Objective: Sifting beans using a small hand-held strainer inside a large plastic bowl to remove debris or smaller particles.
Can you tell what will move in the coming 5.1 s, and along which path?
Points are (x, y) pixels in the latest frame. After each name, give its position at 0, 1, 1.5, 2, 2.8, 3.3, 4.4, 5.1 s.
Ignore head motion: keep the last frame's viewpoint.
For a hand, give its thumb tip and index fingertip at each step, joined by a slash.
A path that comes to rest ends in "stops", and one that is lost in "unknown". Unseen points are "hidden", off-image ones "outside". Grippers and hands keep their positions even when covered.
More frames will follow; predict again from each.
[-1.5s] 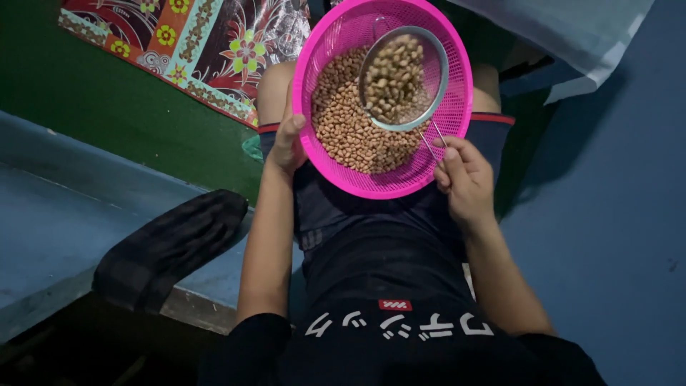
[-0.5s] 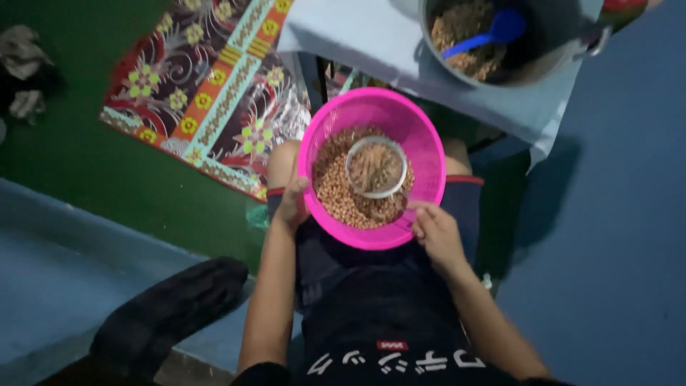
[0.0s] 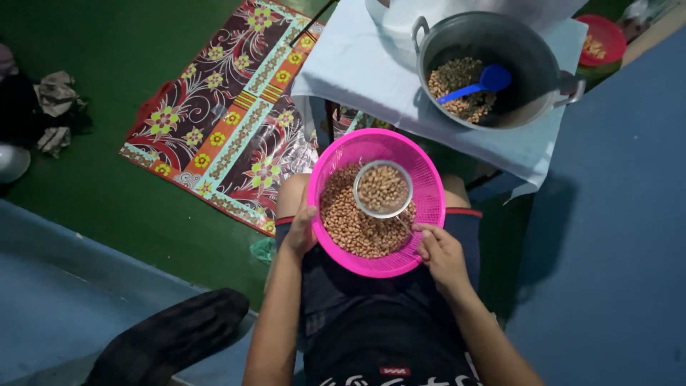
small metal mesh strainer: (383, 190) (383, 198) (381, 203) (380, 194) (384, 185) (411, 184) (380, 194) (377, 201)
right hand: (425, 232)/(414, 225) (427, 237)/(414, 233) (427, 236)/(414, 233) (425, 239)/(412, 233) (426, 231)/(414, 224) (441, 231)/(438, 213) (421, 233)/(410, 231) (417, 238)/(407, 237)

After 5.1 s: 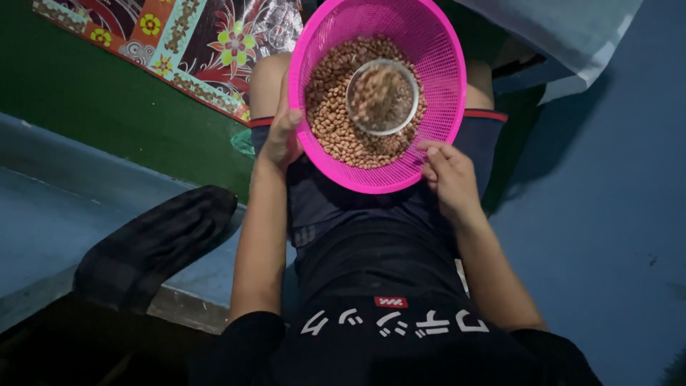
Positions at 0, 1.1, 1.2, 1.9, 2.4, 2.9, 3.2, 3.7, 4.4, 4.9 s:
small metal mesh strainer: (383, 98) (405, 76) (408, 74) (390, 98) (392, 91) (389, 99) (389, 100) (393, 86) (394, 87) (386, 97)
right hand: (430, 148)/(417, 146) (443, 147)/(429, 144) (444, 145)/(429, 143) (433, 151)/(419, 145) (433, 149)/(421, 143) (425, 153)/(416, 146) (427, 153)/(417, 146) (436, 148)/(421, 141) stops

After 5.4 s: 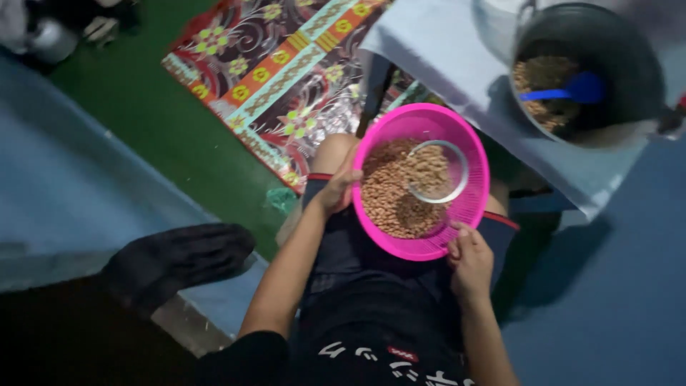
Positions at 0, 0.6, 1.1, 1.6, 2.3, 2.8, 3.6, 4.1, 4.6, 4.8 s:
small metal mesh strainer: (436, 173) (434, 175) (439, 178) (433, 177) (427, 174) (423, 177) (427, 179) (426, 180) (423, 182) (431, 178)

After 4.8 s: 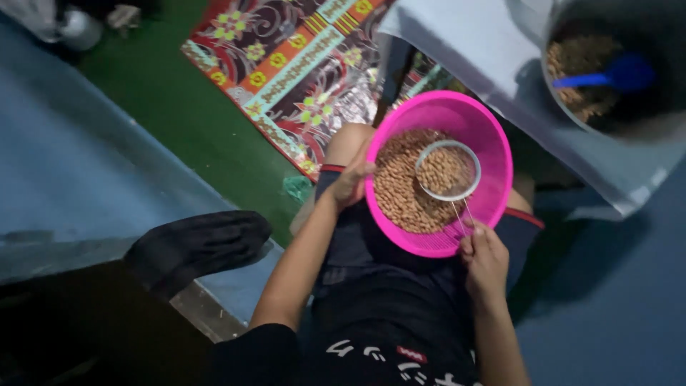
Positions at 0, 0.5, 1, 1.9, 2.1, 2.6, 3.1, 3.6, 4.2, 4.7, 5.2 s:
small metal mesh strainer: (448, 172) (447, 170) (442, 173) (448, 172) (470, 160) (480, 158) (459, 166) (446, 173) (450, 172) (454, 164) (471, 156)
right hand: (478, 228)/(467, 220) (479, 228)/(468, 219) (471, 233)/(461, 222) (478, 233)/(468, 219) (485, 231)/(477, 215) (488, 234)/(481, 217) (477, 235)/(470, 219) (473, 235)/(462, 222) (475, 232)/(466, 220) (475, 235)/(467, 221) (479, 233)/(473, 221)

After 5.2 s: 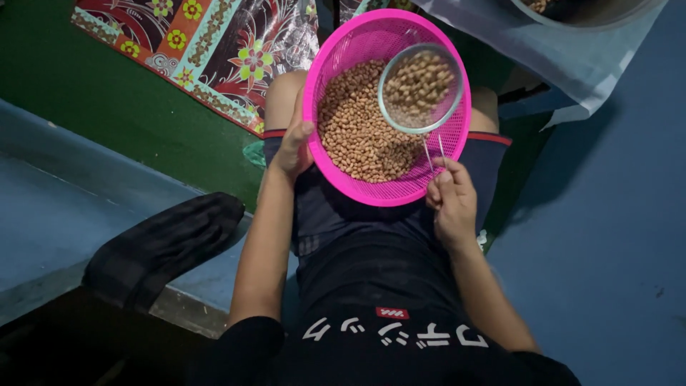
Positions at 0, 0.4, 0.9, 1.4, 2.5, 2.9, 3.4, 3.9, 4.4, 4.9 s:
pink plastic colander bowl: (386, 108) (384, 110) (384, 113) (381, 117) (382, 95) (388, 66) (393, 74) (407, 67) (415, 62) (416, 60)
small metal mesh strainer: (421, 89) (409, 92) (414, 104) (401, 113) (413, 83) (410, 70) (412, 70) (426, 58) (463, 61) (416, 82)
left hand: (312, 123)/(316, 75) (311, 125)/(313, 78) (313, 128)/(314, 80) (324, 123)/(322, 78) (322, 119)/(320, 57) (325, 88)/(323, 38) (327, 91)/(324, 38) (346, 58)/(352, 26) (352, 36)/(360, 9) (337, 47)/(359, 32)
right hand: (444, 172)/(436, 160) (452, 173)/(445, 152) (455, 166)/(449, 152) (443, 169)/(436, 153) (443, 139)/(442, 131) (443, 117)/(441, 112) (440, 126)/(442, 118) (452, 118)/(449, 111) (477, 121)/(481, 104) (437, 137)/(430, 124)

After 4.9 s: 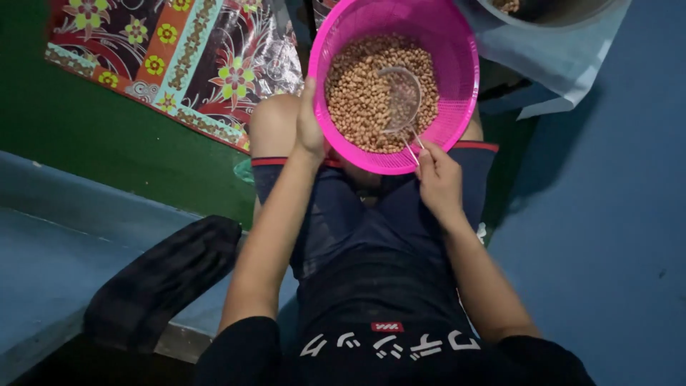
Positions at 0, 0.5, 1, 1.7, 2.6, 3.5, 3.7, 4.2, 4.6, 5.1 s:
left hand: (313, 77)/(333, 60) (318, 83)/(332, 64) (327, 94)/(320, 71) (328, 97)/(321, 75) (330, 97)/(322, 74) (329, 97)/(323, 75) (328, 98)/(322, 77) (330, 97)/(320, 75) (334, 97)/(323, 74) (322, 100)/(319, 77)

